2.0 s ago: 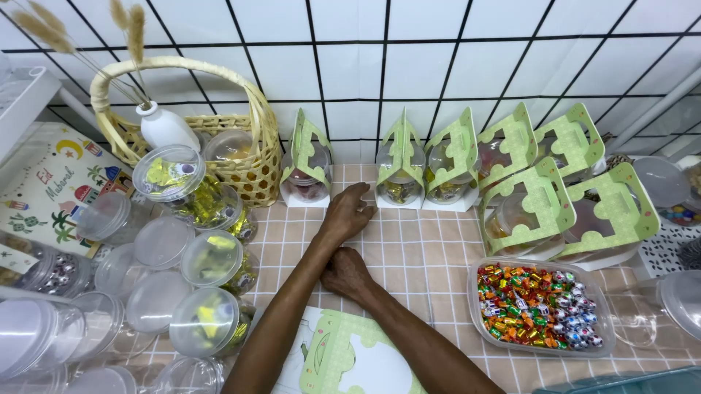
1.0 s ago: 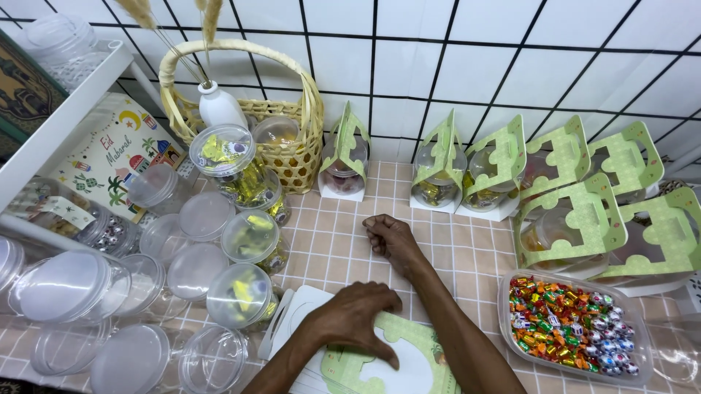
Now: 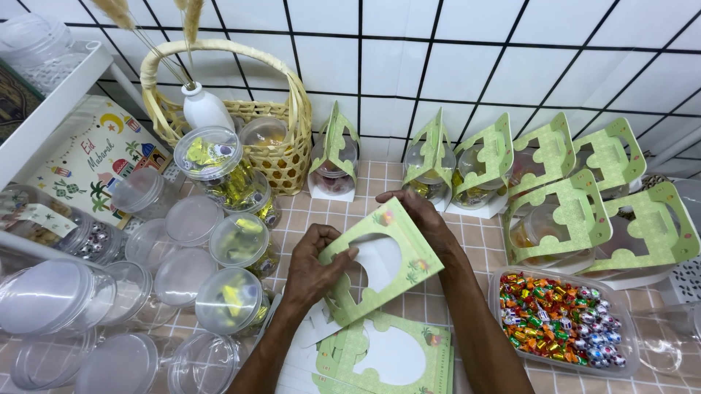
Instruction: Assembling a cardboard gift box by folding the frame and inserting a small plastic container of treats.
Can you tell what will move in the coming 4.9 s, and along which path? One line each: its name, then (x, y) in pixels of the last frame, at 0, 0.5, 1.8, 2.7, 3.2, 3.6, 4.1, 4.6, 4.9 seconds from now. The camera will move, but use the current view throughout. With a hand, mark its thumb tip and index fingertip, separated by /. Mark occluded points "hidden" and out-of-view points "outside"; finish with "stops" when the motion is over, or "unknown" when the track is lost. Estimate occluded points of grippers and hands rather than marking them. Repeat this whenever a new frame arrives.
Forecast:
green cardboard gift box frame: (379, 263) (395, 210) (398, 213) (423, 175) (411, 170) (418, 165) (421, 160) stops
left hand: (353, 253)/(341, 238) (373, 202)/(359, 187) (365, 193)/(381, 183) (369, 196)/(365, 168) (383, 202)/(385, 195) (432, 250)/(423, 254) (394, 197)/(401, 178) (387, 195)/(389, 178) (385, 194)/(386, 175)
right hand: (407, 194)/(381, 199) (489, 173)/(434, 169) (431, 183)/(443, 160) (473, 174)/(461, 176) (464, 174)/(449, 186) (468, 172)/(451, 184) (472, 172)/(456, 173) (471, 173)/(451, 179) (467, 174)/(446, 183)

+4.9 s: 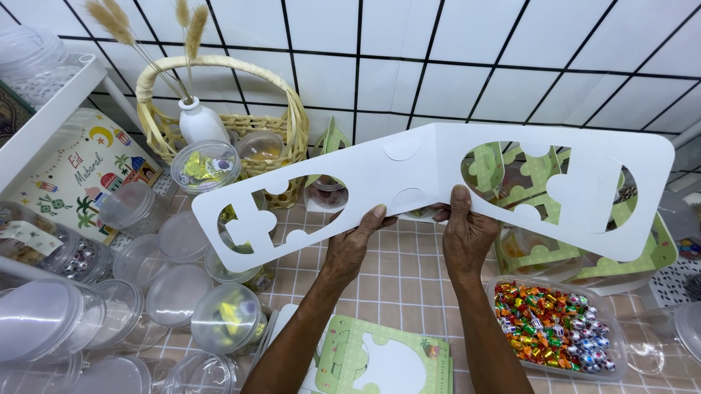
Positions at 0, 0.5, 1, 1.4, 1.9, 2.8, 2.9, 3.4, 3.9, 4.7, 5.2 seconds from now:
green cardboard gift box frame: (419, 169) (416, 167) (415, 167) (407, 164) (393, 159) (389, 162) (385, 164) (352, 195) (354, 188) (362, 196) (357, 190)
left hand: (384, 206)/(384, 187) (381, 202)/(381, 186) (379, 202)/(380, 188) (369, 195)/(369, 181) (354, 185)/(349, 170) (355, 186)/(347, 169) (349, 184)/(339, 169) (367, 201)/(362, 184) (364, 205)/(359, 188) (368, 217)/(365, 203) (368, 239)/(364, 197)
right hand: (462, 186)/(442, 194) (455, 189)/(439, 192) (454, 185)/(439, 189) (447, 187)/(443, 178) (450, 189)/(448, 174) (441, 189)/(438, 178) (434, 191)/(432, 179) (381, 224)/(378, 194) (368, 234)/(364, 212) (365, 241)/(367, 212) (398, 220)/(387, 194)

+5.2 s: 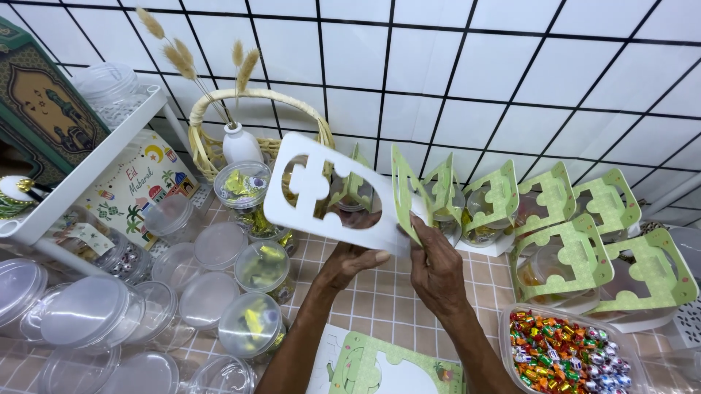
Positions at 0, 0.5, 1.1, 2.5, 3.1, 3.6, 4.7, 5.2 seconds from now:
green cardboard gift box frame: (378, 210) (441, 210) (404, 280) (400, 290) stops
clear tub of gold-wrapped treats: (245, 189) (245, 189) (245, 189) (245, 189) (245, 189) (252, 183) (397, 267) (400, 274)
left hand: (387, 255)/(384, 216) (367, 234)/(376, 196) (360, 222)/(367, 213) (347, 291)/(304, 265) (345, 262)/(341, 239) (272, 203)/(246, 168) (409, 292)/(399, 247) (363, 277)/(358, 256)
right hand: (416, 238)/(407, 213) (437, 224)/(426, 205) (416, 227)/(415, 221) (443, 235)/(426, 236) (439, 238)/(423, 236) (438, 236)/(422, 235) (439, 237)/(424, 235) (445, 239)/(429, 235)

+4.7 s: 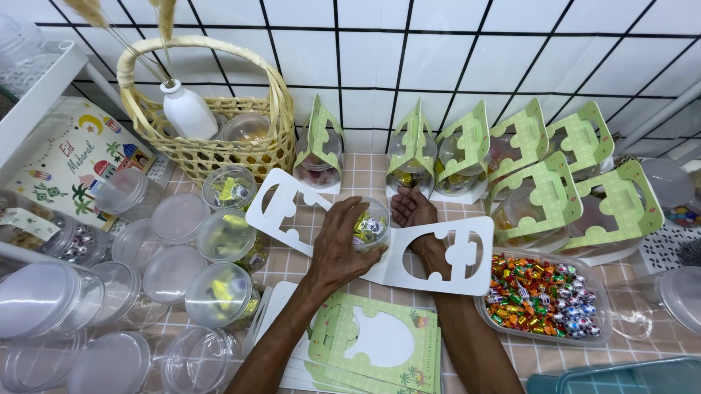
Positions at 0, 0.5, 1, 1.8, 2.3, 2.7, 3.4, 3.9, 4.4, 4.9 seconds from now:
green cardboard gift box frame: (370, 250) (370, 250) (370, 250) (365, 230) (368, 257) (369, 257) (367, 256) (366, 237) stops
clear tub of gold-wrapped treats: (367, 225) (370, 232) (370, 232) (367, 230) (359, 229) (361, 230) (360, 229) (362, 208) (363, 206) (366, 204)
left hand: (381, 248)/(368, 205) (329, 239)/(322, 218) (333, 276)/(325, 270) (329, 234)/(346, 212) (320, 255)/(338, 219) (331, 252)/(336, 229) (332, 248)/(336, 230) (335, 220)/(343, 203) (335, 218)/(340, 202) (330, 221)/(332, 217)
right hand: (415, 190)/(400, 190) (420, 191)/(404, 189) (415, 186)/(395, 190) (384, 204)/(379, 206) (382, 211)/(379, 207) (383, 209)/(380, 204) (383, 206)/(383, 201) (391, 199)/(385, 189) (395, 201)/(390, 191) (400, 205)/(395, 200)

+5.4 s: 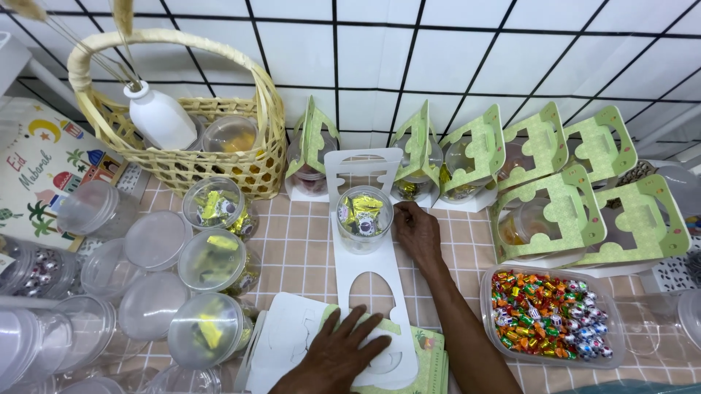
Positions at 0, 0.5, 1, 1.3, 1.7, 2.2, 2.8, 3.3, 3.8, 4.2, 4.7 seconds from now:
green cardboard gift box frame: (366, 250) (369, 246) (368, 249) (368, 250) (368, 256) (369, 255) (373, 254) (373, 246) (368, 207) stops
flat green cardboard box blank: (383, 349) (389, 331) (385, 335) (393, 353) (384, 388) stops
left hand: outside/(389, 340) (378, 346)/(377, 323) (371, 357)/(375, 345) (376, 313)/(380, 305) (368, 363)/(377, 322) (340, 277)/(349, 258) (340, 269)/(345, 255) (336, 270)/(348, 248) (329, 237)/(335, 230) (331, 231)/(330, 224) (329, 228)/(327, 224)
right hand: (400, 213)/(394, 210) (400, 202)/(395, 203) (395, 218)/(389, 211) (396, 210)/(390, 207) (399, 202)/(394, 201) (396, 221)/(391, 219) (397, 219)/(390, 219) (396, 217)/(392, 215) (392, 229)/(383, 214) (387, 223)/(382, 212) (377, 227)/(386, 199)

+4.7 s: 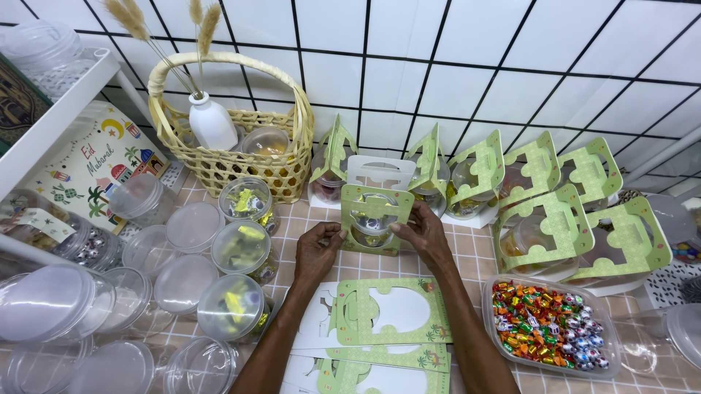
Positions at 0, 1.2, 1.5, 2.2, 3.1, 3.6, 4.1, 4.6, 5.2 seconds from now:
left hand: (344, 231)/(342, 227) (368, 211)/(369, 203) (357, 193)/(366, 188) (356, 196)/(364, 193) (369, 201)/(373, 193) (360, 196)/(367, 189) (355, 197)/(373, 187) (377, 205)/(377, 202) (372, 203)/(375, 205)
right hand: (389, 229)/(397, 207) (403, 205)/(404, 196) (405, 198)/(400, 196) (382, 198)/(386, 182) (385, 190)/(391, 184) (386, 188)/(389, 183) (388, 186)/(393, 185) (389, 186)/(393, 183) (394, 184)/(394, 181)

